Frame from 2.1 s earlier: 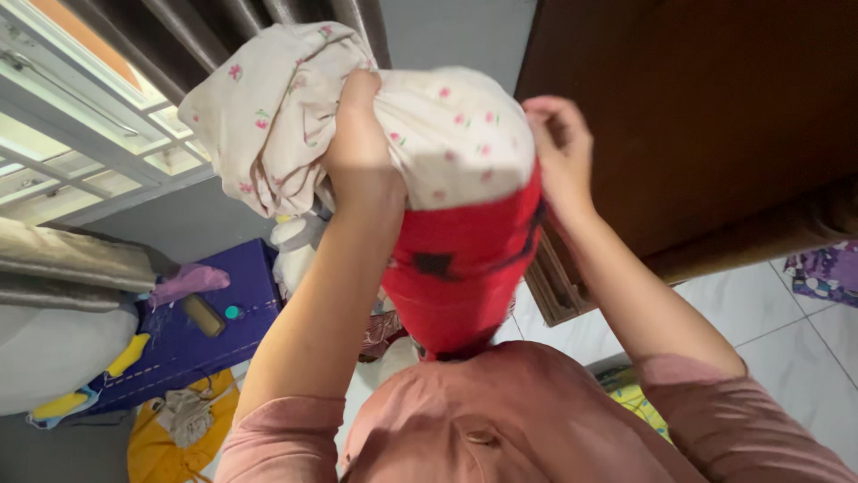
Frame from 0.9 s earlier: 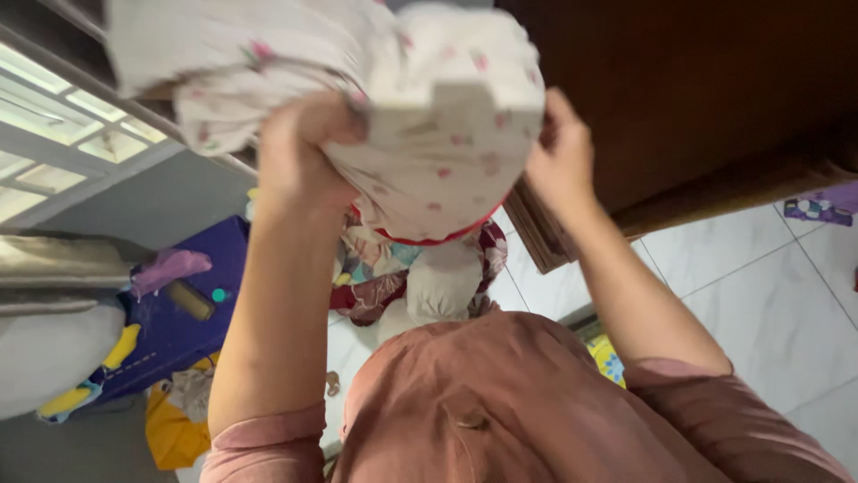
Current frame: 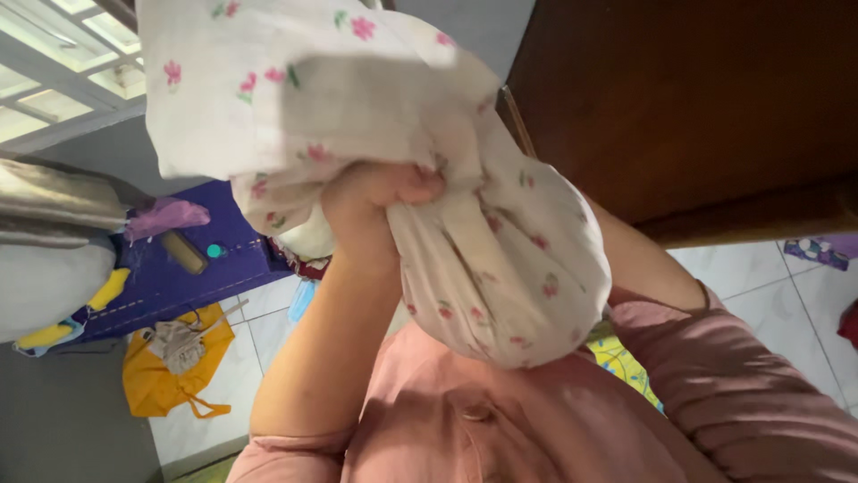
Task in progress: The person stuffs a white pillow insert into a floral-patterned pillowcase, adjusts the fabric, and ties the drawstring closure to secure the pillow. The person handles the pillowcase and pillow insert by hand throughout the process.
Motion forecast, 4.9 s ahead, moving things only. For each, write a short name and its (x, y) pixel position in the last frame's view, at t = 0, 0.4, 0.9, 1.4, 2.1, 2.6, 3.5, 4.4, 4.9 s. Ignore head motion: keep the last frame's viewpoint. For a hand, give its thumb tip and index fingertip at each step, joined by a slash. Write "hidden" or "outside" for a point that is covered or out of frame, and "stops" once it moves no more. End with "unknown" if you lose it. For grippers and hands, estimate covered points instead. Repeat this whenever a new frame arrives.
white bolster pillow insert with small pink flowers: (489, 228) (450, 176) (400, 164) (476, 115) (502, 102) (543, 118) (563, 162) (590, 126) (510, 189)
red pillowcase: (447, 309) (464, 314) (394, 332) (414, 275) (427, 260) (457, 253) (406, 268) (404, 291) (438, 318)
left hand: (409, 179)/(418, 181) (283, 55)/(304, 67) (243, 44)/(266, 40) (413, 56)/(389, 60) (471, 215)/(456, 179) (429, 265)/(417, 245) (432, 173)/(436, 164) (389, 329)/(380, 327) (387, 335)/(406, 310)
right hand: (488, 131)/(473, 130) (553, 132)/(545, 116) (472, 293)/(463, 283) (454, 212)/(514, 117) (611, 40)/(599, 27) (731, 13)/outside (681, 39)/(637, 5) (696, 58)/(724, 30) (531, 199)/(534, 199)

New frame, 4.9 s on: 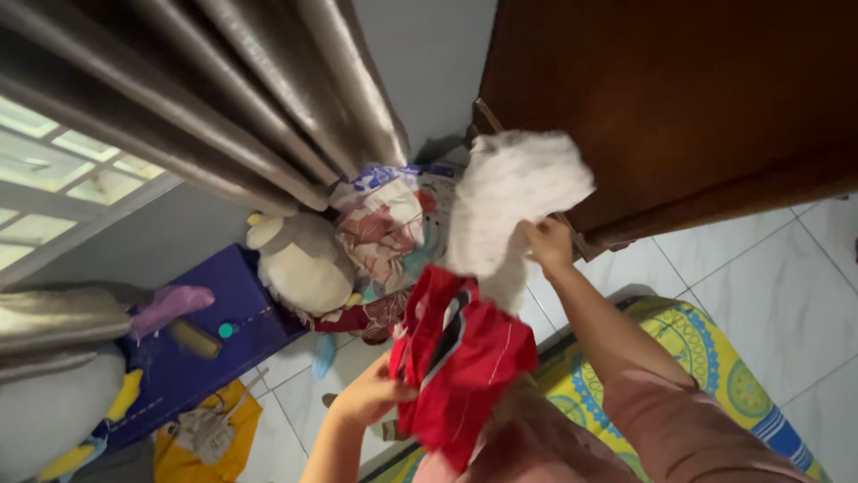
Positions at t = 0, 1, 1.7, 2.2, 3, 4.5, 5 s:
white bolster pillow insert with small pink flowers: (503, 208) (446, 339) stops
red pillowcase: (456, 362) (596, 345) (679, 398) (718, 412) outside outside outside
left hand: (408, 391)/(423, 359) (719, 333)/(739, 325) (757, 405)/(765, 355) outside outside outside outside
right hand: (525, 219)/(529, 218) (650, 430)/(610, 414) outside outside outside outside outside

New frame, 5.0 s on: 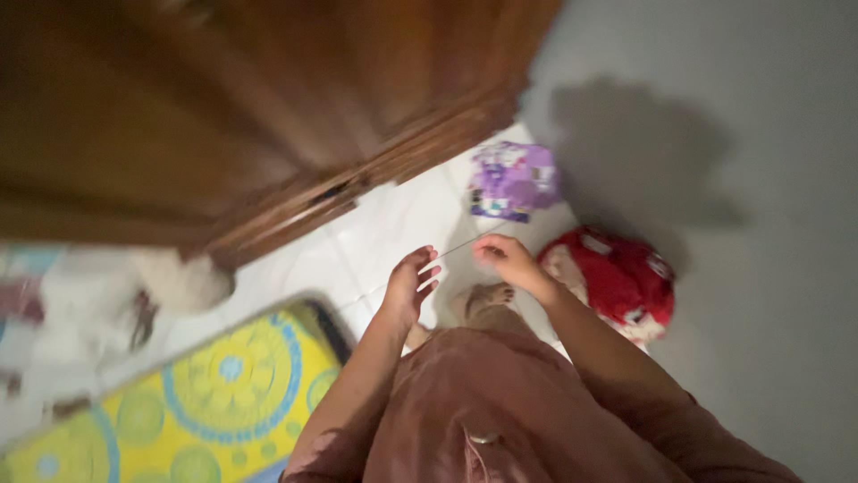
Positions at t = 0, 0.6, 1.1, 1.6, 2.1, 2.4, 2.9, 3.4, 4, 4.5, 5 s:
cream pillowcase with large pink floral pattern: outside outside outside outside outside outside outside outside outside outside (24, 336)
left hand: (424, 258)/(432, 249) (279, 377)/(281, 360) (194, 410)/(195, 397) (71, 440)/(74, 425) outside outside outside outside outside outside outside
right hand: (481, 255)/(473, 250) (312, 331)/(307, 336) (190, 370)/(191, 375) (30, 423)/(41, 429) outside outside outside outside outside outside outside

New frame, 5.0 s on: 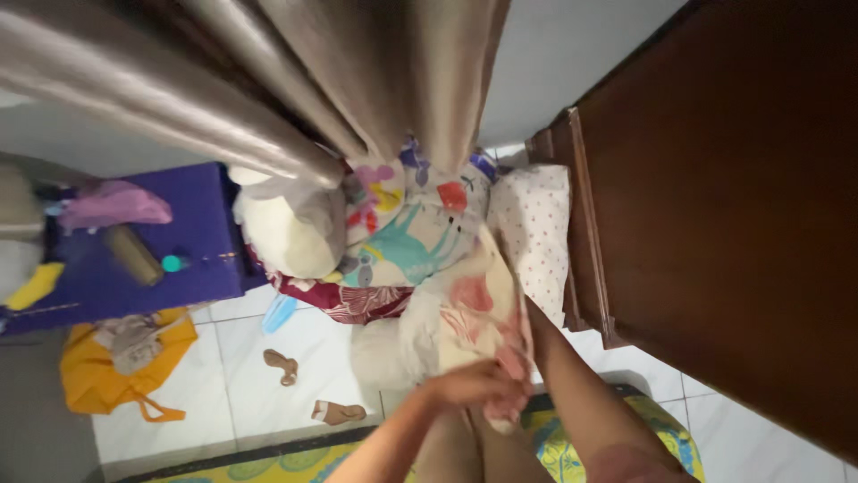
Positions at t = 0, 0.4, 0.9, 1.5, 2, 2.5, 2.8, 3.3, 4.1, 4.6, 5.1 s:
white bolster pillow insert with small pink flowers: (534, 235) (534, 235) (534, 235) (534, 235) (534, 235) (534, 235) (534, 235) (534, 235) (534, 235) (534, 235) (511, 260)
cream pillowcase with large pink floral pattern: (483, 322) (522, 329) (480, 351) (465, 393) (468, 393) (469, 387) (479, 361) (506, 344) (497, 301) (430, 274) (406, 251)
left hand: (508, 389)/(507, 403) (491, 419)/(487, 391) (429, 395)/(455, 392) outside (492, 450)/(497, 427) (501, 452)/(504, 443) (469, 424)/(481, 406) outside/(483, 449) outside (390, 290)/(398, 262) (447, 263)/(446, 241)
right hand: (491, 267)/(471, 275) (560, 331)/(540, 318) (559, 385)/(557, 360) (518, 438)/(502, 426) (510, 453)/(495, 440) (516, 480)/(504, 445) (556, 391)/(541, 381) (647, 422)/(646, 400) (744, 398)/(743, 361) (570, 310)/(567, 288) (517, 255)/(543, 234)

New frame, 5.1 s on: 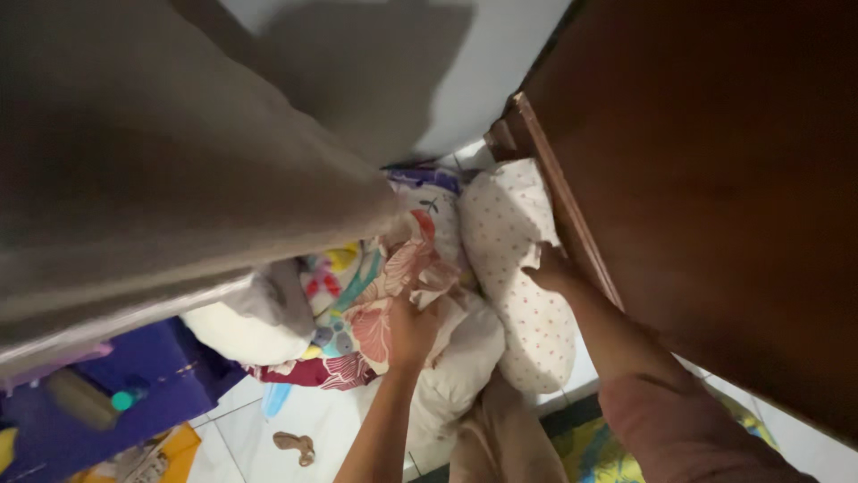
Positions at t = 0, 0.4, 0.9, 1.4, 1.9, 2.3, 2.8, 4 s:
white bolster pillow insert with small pink flowers: (520, 275) (511, 265) (519, 287) outside hidden hidden hidden hidden
cream pillowcase with large pink floral pattern: (405, 295) (403, 286) (411, 294) (413, 335) (431, 438) (418, 456) outside outside
left hand: (435, 298)/(430, 276) (429, 289)/(419, 292) (416, 290)/(415, 279) (375, 334)/(367, 341) (286, 405)/(366, 348) (315, 357)/(340, 354) outside/(658, 466) outside
right hand: (518, 269)/(540, 241) (503, 248)/(549, 206) (535, 319)/(566, 273) (636, 353)/(669, 300) outside (842, 463)/(806, 408) outside outside

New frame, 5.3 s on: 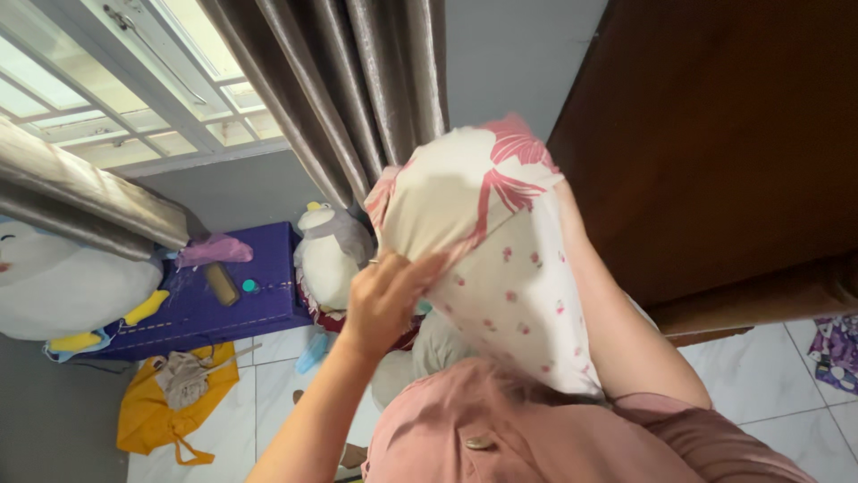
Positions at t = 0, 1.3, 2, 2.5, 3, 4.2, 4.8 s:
white bolster pillow insert with small pink flowers: (516, 288) (494, 229) (499, 279) (469, 299) (482, 256) (584, 258) (533, 285)
cream pillowcase with large pink floral pattern: (456, 188) (512, 88) (489, 144) (485, 185) (472, 128) (589, 115) (525, 153)
left hand: (430, 275)/(438, 248) (462, 188)/(453, 172) (478, 206)/(470, 188) (410, 196)/(423, 185) (409, 169)/(426, 161) (577, 191)/(559, 150) (597, 201)/(598, 197)
right hand: (505, 174)/(490, 156) (569, 111)/(565, 92) (491, 162)/(484, 148) (508, 298)/(509, 294) (561, 224)/(554, 203) (642, 184)/(620, 175) (592, 206)/(564, 201)

